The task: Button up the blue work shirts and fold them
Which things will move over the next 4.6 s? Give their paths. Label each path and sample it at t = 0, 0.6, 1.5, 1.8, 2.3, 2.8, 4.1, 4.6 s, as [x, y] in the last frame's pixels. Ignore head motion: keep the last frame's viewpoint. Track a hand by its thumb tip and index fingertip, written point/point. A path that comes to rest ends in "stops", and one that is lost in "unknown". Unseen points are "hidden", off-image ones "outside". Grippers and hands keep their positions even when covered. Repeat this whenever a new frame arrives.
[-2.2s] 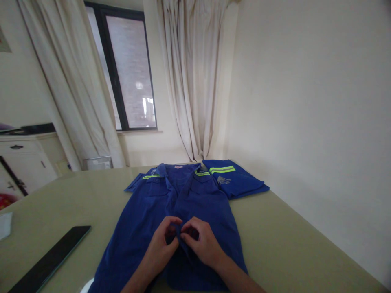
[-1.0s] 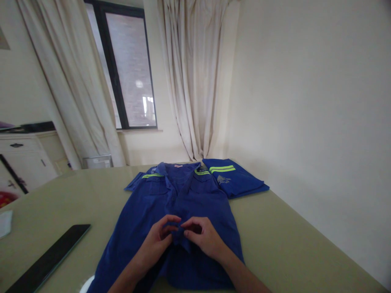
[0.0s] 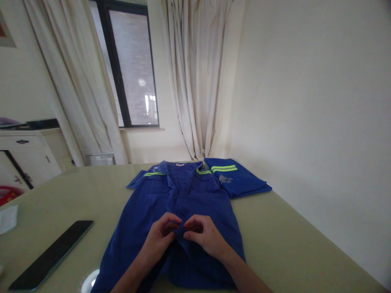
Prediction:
left hand: [179, 232]/[180, 222] [180, 232]/[185, 229] [185, 230]/[185, 226] [184, 225]/[185, 223] [183, 232]/[185, 225] [181, 228]/[182, 224] [183, 226]/[181, 227] [181, 222]/[179, 222]
right hand: [182, 237]/[183, 228] [182, 234]/[185, 227] [186, 230]/[185, 226] [184, 229]/[186, 226] [187, 226]/[189, 223] [187, 228]/[183, 229] [184, 231]/[181, 231] [183, 229]/[181, 227]

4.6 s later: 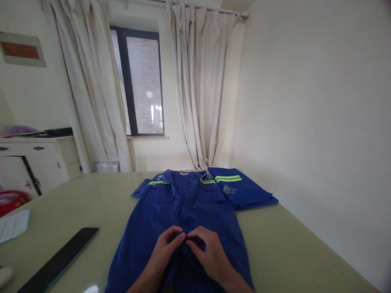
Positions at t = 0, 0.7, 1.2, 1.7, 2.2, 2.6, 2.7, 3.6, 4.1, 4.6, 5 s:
left hand: [185, 234]/[182, 234] [183, 235]/[179, 234] [183, 242]/[181, 236] [187, 249]/[184, 241] [187, 245]/[189, 245] [186, 251]/[192, 248] [186, 252]/[190, 249] unknown
right hand: [187, 242]/[185, 240] [184, 244]/[184, 241] [185, 245]/[183, 244] [188, 242]/[189, 241] [189, 243]/[189, 241] [194, 234]/[193, 234] [197, 229]/[197, 230] [193, 240]/[193, 226] [206, 225]/[209, 216] [216, 218]/[218, 219] [187, 248]/[186, 236]

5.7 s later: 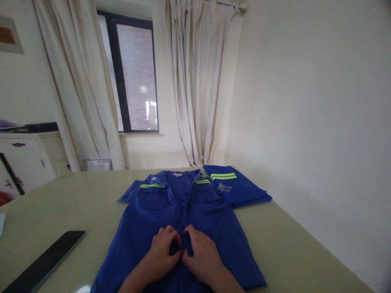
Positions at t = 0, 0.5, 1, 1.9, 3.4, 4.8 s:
left hand: [176, 251]/[180, 247] [185, 235]/[190, 235] [187, 233]/[187, 232] [184, 230]/[183, 220] [179, 238]/[185, 239] [179, 236]/[187, 236]
right hand: [187, 252]/[182, 236] [189, 234]/[188, 228] [191, 230]/[187, 227] [190, 234]/[185, 232] [190, 234]/[186, 239] [187, 237]/[187, 237]

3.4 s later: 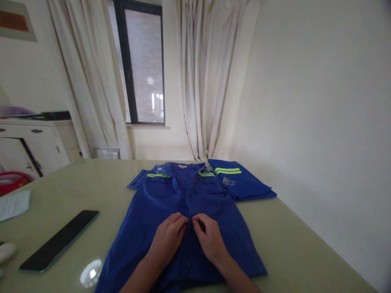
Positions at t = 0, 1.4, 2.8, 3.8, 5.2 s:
blue work shirt with reflective stripes: [185, 213] [184, 214] [185, 213] [185, 213] [186, 222]
left hand: [183, 224]/[189, 225] [184, 222]/[191, 223] [187, 223]/[190, 214] [183, 223]/[190, 226] [182, 223]/[184, 221]

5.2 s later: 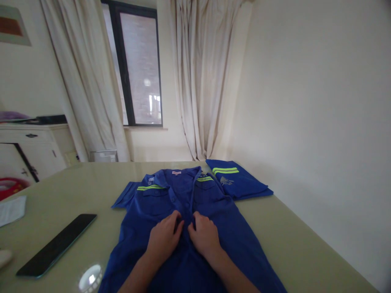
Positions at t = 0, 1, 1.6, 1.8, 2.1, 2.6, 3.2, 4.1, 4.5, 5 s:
blue work shirt with reflective stripes: [185, 223] [184, 222] [184, 223] [184, 223] [184, 224] [185, 227] [184, 233] stops
left hand: [181, 223]/[183, 222] [182, 221]/[190, 210] [186, 216]/[189, 209] [186, 217]/[188, 211] [186, 223]/[191, 218] [178, 224]/[179, 211] [181, 217]/[182, 216] [181, 217]/[186, 217] [181, 215]/[185, 216] [183, 219]/[189, 216]
right hand: [193, 223]/[192, 221] [190, 216]/[185, 221] [190, 220]/[187, 223] [189, 221]/[188, 221] [190, 219]/[189, 220] [195, 225]/[189, 224] [194, 211]/[190, 216] [188, 217]/[185, 219] [187, 217]/[184, 219] [188, 216]/[187, 220]

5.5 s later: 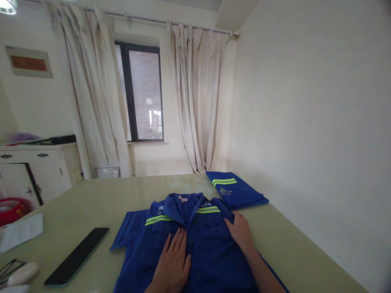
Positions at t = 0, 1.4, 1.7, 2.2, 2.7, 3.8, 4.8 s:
blue work shirt with reflective stripes: [191, 248] [185, 252] [185, 255] [184, 255] [186, 255] [190, 256] [191, 253]
left hand: [188, 254]/[190, 233] [183, 226]/[186, 227] [183, 227]/[187, 226] [185, 224]/[187, 227] [185, 230]/[190, 227] [174, 203]/[173, 208] [200, 206]/[197, 212]
right hand: [228, 218]/[229, 213] [189, 225]/[185, 224] [189, 224]/[184, 224] [189, 225]/[184, 225] [187, 224]/[189, 229] [199, 203]/[198, 203] [198, 203]/[198, 197]

